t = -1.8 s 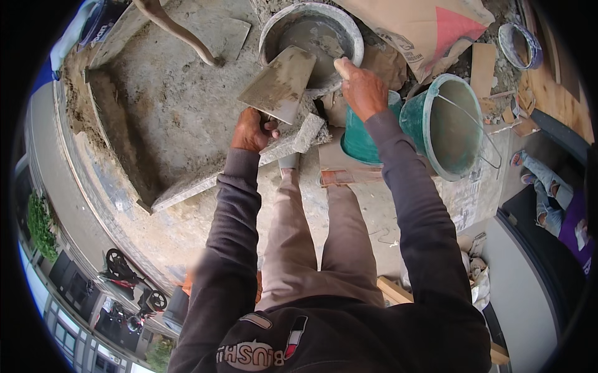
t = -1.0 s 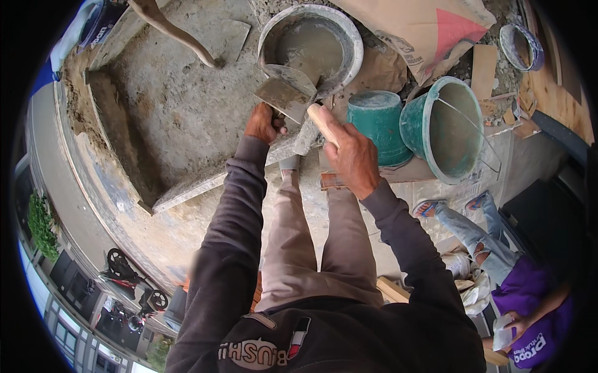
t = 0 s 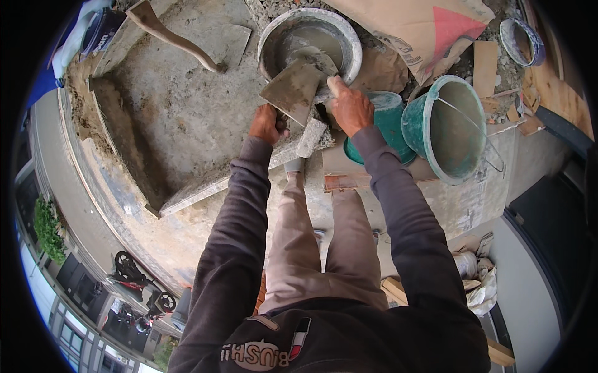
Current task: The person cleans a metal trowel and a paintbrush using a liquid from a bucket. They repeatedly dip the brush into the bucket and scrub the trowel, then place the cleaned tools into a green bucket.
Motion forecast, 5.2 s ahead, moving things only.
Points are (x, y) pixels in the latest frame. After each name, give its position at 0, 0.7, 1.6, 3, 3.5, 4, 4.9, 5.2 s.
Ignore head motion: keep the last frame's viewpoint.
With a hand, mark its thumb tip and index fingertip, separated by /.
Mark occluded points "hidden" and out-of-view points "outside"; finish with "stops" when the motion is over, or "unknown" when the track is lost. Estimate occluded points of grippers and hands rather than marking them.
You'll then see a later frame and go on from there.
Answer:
rectangular plastering float: (293, 89) (290, 92) (294, 87) (278, 97) (275, 104) (276, 118) (294, 116) (295, 125)
pointed trowel with wooden handle: (323, 71) (302, 106) (324, 69) (326, 83) (330, 81) (329, 84) (347, 35) (313, 14)
left hand: (273, 99)/(282, 108) (272, 96)/(281, 107) (279, 105)/(287, 109) (268, 147)/(271, 139) (267, 156)/(270, 146) (258, 168)/(260, 150) (272, 159)/(274, 134) (239, 155)/(251, 128)
right hand: (337, 101)/(337, 77) (335, 161)/(326, 125) (333, 96)/(332, 77) (340, 122)/(343, 96) (340, 126)/(343, 95) (344, 120)/(348, 91) (318, 98)/(324, 82) (307, 106)/(311, 84)

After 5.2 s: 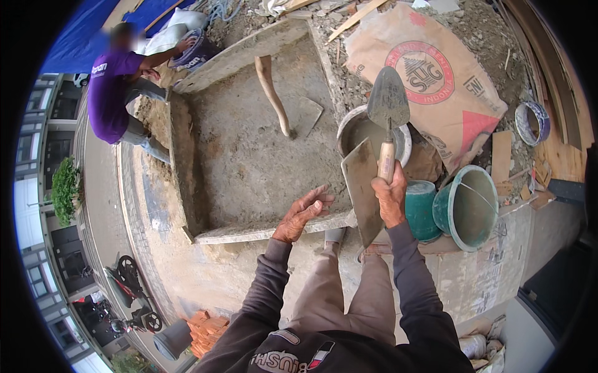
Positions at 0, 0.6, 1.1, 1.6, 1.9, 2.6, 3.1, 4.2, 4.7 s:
rectangular plastering float: (363, 191) (331, 202) (347, 163) (358, 157) (354, 156) (357, 153) (359, 155) (365, 158) (359, 162)
pointed trowel with wooden handle: (388, 117) (312, 136) (397, 162) (387, 147) (371, 167) (375, 151) (374, 155) (385, 149) (375, 155)
left hand: (321, 202)/(327, 188) (319, 190)/(317, 188) (330, 167)/(332, 168) (345, 168)/(342, 169) (346, 161)/(346, 161) (346, 160)/(348, 160) (350, 157)/(353, 158) (354, 163)/(352, 164) (350, 173)/(349, 173)
right hand: (375, 179)/(378, 165) (346, 185)/(346, 165) (402, 203)/(409, 184) (386, 172)/(394, 154) (379, 188)/(379, 164) (378, 179)/(381, 156) (377, 186)/(380, 163) (385, 180)/(386, 156) (383, 187)/(384, 161)

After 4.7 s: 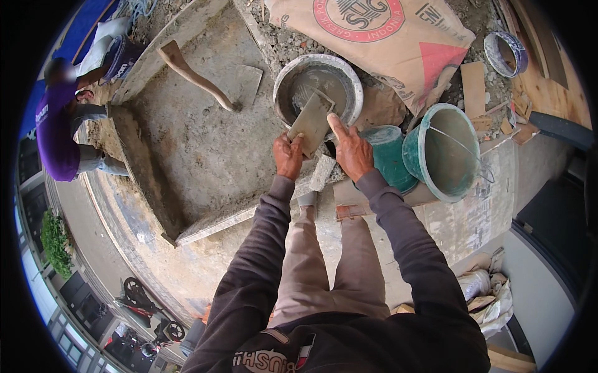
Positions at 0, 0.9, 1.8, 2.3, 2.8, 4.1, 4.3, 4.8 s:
rectangular plastering float: (311, 121) (307, 114) (295, 131) (299, 131) (301, 131) stops
pointed trowel with wooden handle: (328, 110) (341, 102) (332, 110) (320, 115) (339, 97) (325, 115) stops
left hand: (303, 135)/(303, 136) (290, 126)/(294, 124) (279, 160)/(284, 156) (283, 159)/(288, 155) (285, 159)/(290, 154) (287, 152)/(295, 153) (290, 151)/(295, 151) (288, 148)/(295, 147)
right hand: (345, 144)/(339, 115) (348, 138)/(344, 109) (344, 152)/(340, 120) (335, 153)/(327, 122) (348, 135)/(352, 111) (343, 161)/(336, 132) stops

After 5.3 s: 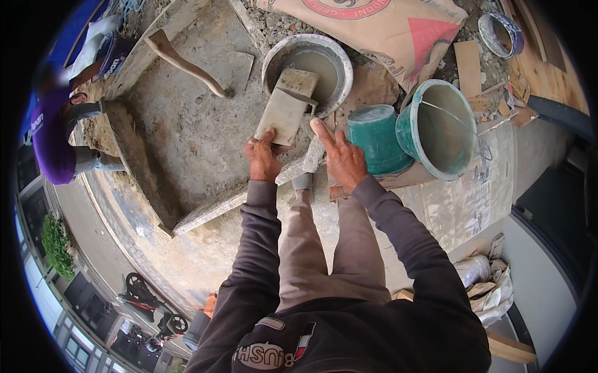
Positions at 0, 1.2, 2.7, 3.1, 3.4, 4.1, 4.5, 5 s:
rectangular plastering float: (287, 106) (287, 95) (277, 100) (251, 110) (255, 112) (248, 132) (233, 149) (213, 167)
pointed trowel with wooden handle: (306, 105) (324, 90) (294, 90) (324, 101) (341, 87) (318, 139) (325, 132) (276, 124)
left hand: (270, 128)/(280, 127) (257, 119)/(265, 117) (263, 112)/(265, 118) (217, 123)/(226, 127) (205, 134)/(214, 136) (219, 175)/(219, 171) (207, 187)/(205, 188) (194, 202)/(203, 200)
right hand: (333, 147)/(319, 119) (327, 120)/(332, 97) (313, 142)/(316, 106) (356, 154)/(354, 135) (359, 143)/(360, 125) (365, 188)/(351, 158) (370, 176)/(361, 142) (327, 211)/(323, 155)

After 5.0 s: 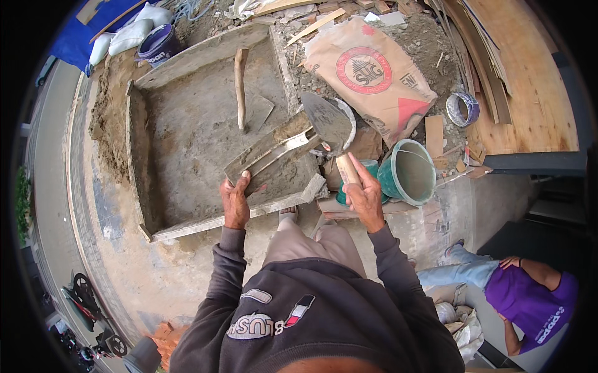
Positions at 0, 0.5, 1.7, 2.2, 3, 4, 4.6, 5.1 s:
rectangular plastering float: (273, 153) (286, 154) (299, 156) (298, 154) (291, 159) (266, 112) (264, 96) (262, 90)
pointed trowel with wooden handle: (332, 133) (298, 148) (310, 136) (321, 129) (337, 129) (335, 94) (348, 124) (358, 124)
left hand: (246, 174)/(250, 177) (266, 169)/(272, 165) (277, 168)/(282, 157) (276, 167)/(280, 156) (263, 168)/(268, 160) (224, 59)/(230, 65) (224, 41)/(222, 65) (210, 37)/(216, 46)
right hand: (351, 187)/(350, 158) (326, 198)/(323, 165) (331, 184)/(330, 153) (333, 179)/(335, 149) (351, 172)/(355, 147) (388, 127)/(371, 98) (395, 144)/(379, 121) (399, 147)/(387, 123)

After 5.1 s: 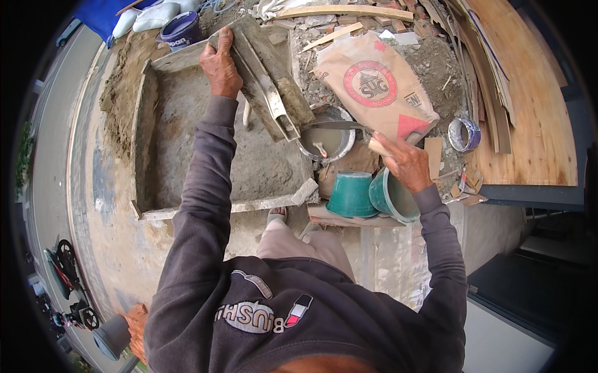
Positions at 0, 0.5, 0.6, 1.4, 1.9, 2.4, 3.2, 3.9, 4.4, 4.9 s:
rectangular plastering float: (262, 84) (249, 84) (252, 89) (244, 111) (251, 111) (253, 117) (261, 128) (268, 138) (266, 145) (265, 149)
pointed trowel with wooden handle: (349, 129) (357, 126) (349, 117) (355, 123) (302, 107) (298, 121) (311, 120) (301, 109) (306, 109) (320, 102)
left hand: (223, 28)/(227, 38) (192, 41)/(198, 48) (193, 44)/(200, 50) (191, 73)/(199, 75) (209, 65)/(218, 71) (218, 66)/(224, 74) (233, 71)/(237, 81) (244, 73)/(243, 90) (248, 83)/(240, 102) (253, 87)/(248, 106)
right hand: (388, 157)/(377, 130) (386, 164)/(382, 138) (383, 158)/(378, 131) (382, 165)/(381, 138) (341, 158)/(337, 123) (332, 164)/(326, 133) (339, 168)/(338, 137) (325, 160)/(326, 129) (327, 160)/(328, 129) (332, 152)/(337, 123)

